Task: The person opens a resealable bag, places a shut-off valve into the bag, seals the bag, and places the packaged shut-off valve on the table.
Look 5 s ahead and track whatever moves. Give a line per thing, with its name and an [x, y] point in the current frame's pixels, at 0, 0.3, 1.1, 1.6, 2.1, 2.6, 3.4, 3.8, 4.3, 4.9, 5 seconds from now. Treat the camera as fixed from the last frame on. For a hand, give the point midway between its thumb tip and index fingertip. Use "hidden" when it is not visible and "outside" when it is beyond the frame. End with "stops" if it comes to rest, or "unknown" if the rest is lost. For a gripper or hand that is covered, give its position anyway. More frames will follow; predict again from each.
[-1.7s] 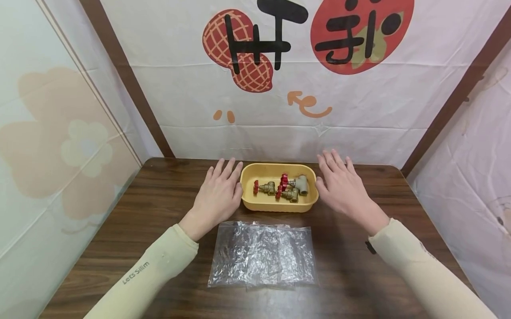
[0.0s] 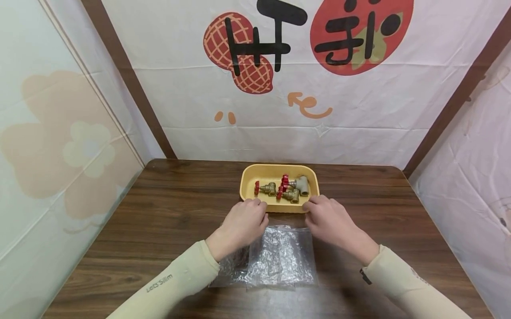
clear resealable plastic bag: [291, 256] [291, 256] [291, 256] [291, 256] [290, 255] [291, 255] [293, 259] [296, 260] [301, 258] [301, 240] [301, 239]
left hand: [252, 215] [255, 219] [263, 235] [266, 241] [267, 243] [267, 244] [271, 242] [272, 241] [273, 235] [278, 229] [279, 230]
right hand: [296, 212] [293, 221] [286, 229] [286, 232] [285, 231] [286, 230] [293, 231] [294, 233] [296, 229] [295, 218] [294, 217]

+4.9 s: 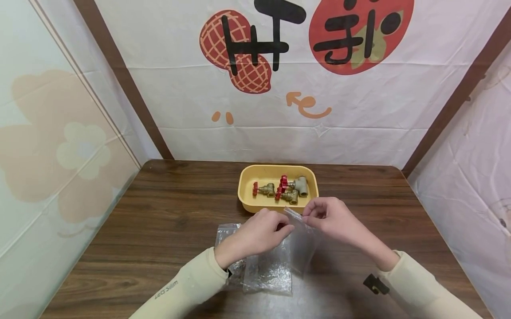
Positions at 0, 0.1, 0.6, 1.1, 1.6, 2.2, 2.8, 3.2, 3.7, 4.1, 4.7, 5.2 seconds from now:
clear resealable plastic bag: [301, 243] [301, 242] [298, 237] [291, 237] stops
left hand: [277, 232] [279, 232] [287, 226] [284, 224] [285, 226] [285, 227] [285, 228] [283, 233] [281, 235] [279, 234] stops
right hand: [294, 220] [293, 220] [289, 221] [285, 219] [285, 218] [287, 216] [286, 229] [285, 232] [285, 235] [285, 234] stops

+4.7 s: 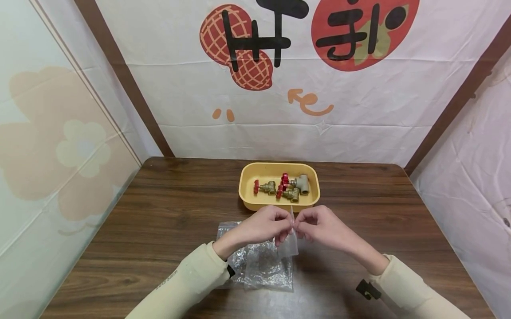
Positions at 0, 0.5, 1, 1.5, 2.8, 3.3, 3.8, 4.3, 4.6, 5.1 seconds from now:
right hand: [286, 228] [287, 229] [287, 229] [284, 225] [291, 223] [291, 223] [289, 222] [286, 230] [290, 231] [297, 229]

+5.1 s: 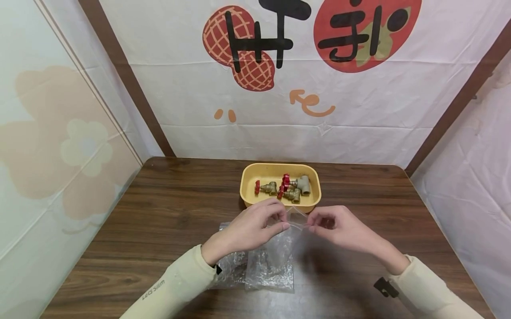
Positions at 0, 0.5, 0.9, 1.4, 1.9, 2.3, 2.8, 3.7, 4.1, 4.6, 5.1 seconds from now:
left hand: [276, 225] [287, 223] [291, 221] [293, 223] [294, 223] [292, 223] [290, 223] [289, 229] [292, 236] [292, 236] [292, 231]
right hand: [299, 229] [297, 228] [295, 228] [288, 215] [284, 223] [278, 213] [282, 224] [287, 238] [284, 249] [288, 254] [288, 245]

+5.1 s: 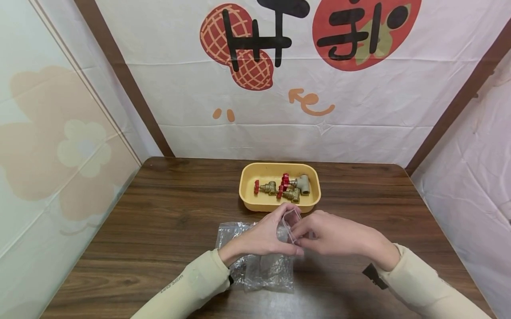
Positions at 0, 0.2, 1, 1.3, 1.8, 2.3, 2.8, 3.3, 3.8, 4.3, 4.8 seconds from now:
right hand: [287, 246] [287, 245] [288, 202] [288, 176] [292, 183] [287, 190] [284, 192] [285, 193] [284, 194] [285, 197] [285, 200]

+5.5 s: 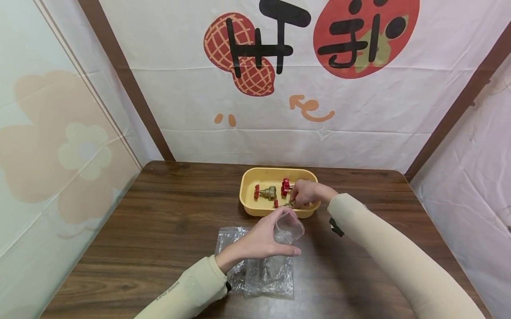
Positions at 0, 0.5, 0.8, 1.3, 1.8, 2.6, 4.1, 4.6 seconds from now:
brass shut-off valve with red handle: [286, 204] [286, 204] [285, 203] [285, 203] [288, 200] [292, 192] [299, 190] [303, 192]
right hand: [285, 206] [284, 205] [282, 203] [281, 202] [284, 197] [287, 187] [292, 188] [295, 190]

